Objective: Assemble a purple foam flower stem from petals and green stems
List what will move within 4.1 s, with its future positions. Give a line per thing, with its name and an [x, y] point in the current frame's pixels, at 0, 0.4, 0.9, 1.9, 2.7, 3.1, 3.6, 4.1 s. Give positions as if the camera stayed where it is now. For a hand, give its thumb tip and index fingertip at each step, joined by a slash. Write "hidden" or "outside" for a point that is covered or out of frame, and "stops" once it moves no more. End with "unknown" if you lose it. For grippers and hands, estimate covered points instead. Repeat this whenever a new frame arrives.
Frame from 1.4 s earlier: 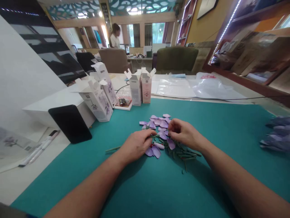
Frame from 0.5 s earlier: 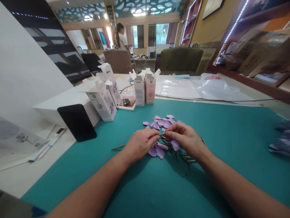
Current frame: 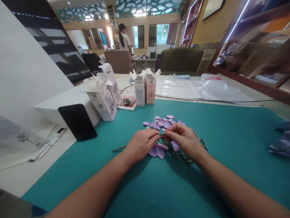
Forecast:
left hand: [161, 136]/[159, 143] [161, 137]/[161, 142] [160, 136]/[160, 143] [159, 138]/[163, 140] [155, 133]/[157, 135] [156, 134]/[159, 137] [156, 135]/[159, 138] [158, 138]/[161, 138]
right hand: [164, 132]/[168, 134] [164, 132]/[168, 135] [163, 132]/[167, 135] [164, 132]/[167, 137] [165, 137]/[158, 138] [158, 140]/[160, 142] [166, 133]/[165, 134] [163, 135]/[163, 133]

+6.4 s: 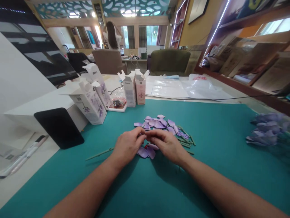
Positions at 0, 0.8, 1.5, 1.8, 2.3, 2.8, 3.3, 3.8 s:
right hand: [149, 139]/[144, 136] [176, 125]/[172, 125] [168, 133]/[165, 134] [168, 130]/[163, 129] [169, 129]/[164, 128] [173, 127]/[171, 127] [175, 128]/[172, 130] [172, 136]/[169, 139]

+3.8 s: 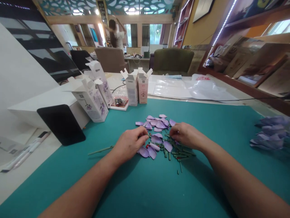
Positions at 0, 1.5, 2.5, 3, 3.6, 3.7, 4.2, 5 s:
long green flower stem: [107, 148] [106, 154] [105, 152] [106, 151] [107, 150] [107, 150] [106, 147] [94, 150]
left hand: [148, 136]/[147, 140] [151, 139]/[150, 144] [148, 137]/[148, 141] [149, 138]/[148, 141] [150, 137]/[149, 141] [150, 137]/[149, 141] [149, 134]/[148, 137] [137, 124]/[137, 127]
right hand: [174, 136]/[171, 139] [159, 133]/[158, 138] [163, 131]/[163, 133] [157, 131]/[158, 133] [151, 136]/[154, 136] [150, 135]/[154, 136] [150, 131]/[152, 138] [151, 136]/[141, 128]

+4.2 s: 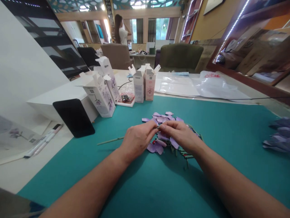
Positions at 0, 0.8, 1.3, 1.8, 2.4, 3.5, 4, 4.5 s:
long green flower stem: [116, 140] [105, 142] [107, 141] [108, 141] [109, 141] [116, 142] stops
left hand: [157, 129]/[156, 132] [146, 119]/[145, 123] [146, 120]/[146, 123] [147, 121]/[147, 124] [149, 123]/[149, 126] [156, 130]/[156, 134] stops
right hand: [159, 126]/[161, 134] [157, 132]/[148, 124] [174, 121]/[166, 119] [172, 124]/[164, 121] [161, 127]/[158, 128] [162, 127]/[161, 126] [160, 129]/[159, 128] [159, 130]/[156, 129]

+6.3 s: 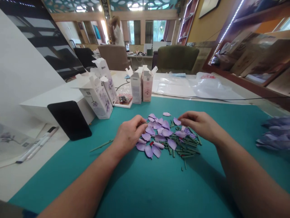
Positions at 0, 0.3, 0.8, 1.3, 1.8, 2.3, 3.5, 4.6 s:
long green flower stem: [106, 144] [107, 144] [110, 144] [105, 145] [100, 170] [94, 179] [95, 177] [102, 171]
small green connector piece: hidden hidden hidden [161, 131] [142, 104] [114, 108] [116, 109] [124, 113]
left hand: [147, 125]/[146, 128] [149, 126]/[147, 129] [152, 129]/[151, 131] [149, 125]/[148, 126] [121, 111]/[122, 113] [119, 113]/[121, 115] [122, 113]/[125, 115] [129, 118]/[131, 117]
right hand: [181, 120]/[178, 122] [171, 133]/[170, 136] [163, 139]/[163, 144] [160, 131]/[162, 131] [142, 105]/[148, 99] [112, 102]/[120, 101] [119, 106]/[123, 107] [128, 108]/[132, 109]

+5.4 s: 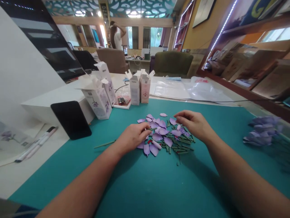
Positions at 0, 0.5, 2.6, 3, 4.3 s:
long green flower stem: [109, 144] [116, 141] hidden hidden [115, 138]
left hand: [151, 132]/[151, 135] [155, 138]/[154, 140] unknown
right hand: [176, 118]/[174, 119] [181, 130]/[180, 132] [188, 120]/[181, 121] [185, 128]/[178, 129] [191, 132]/[184, 136]

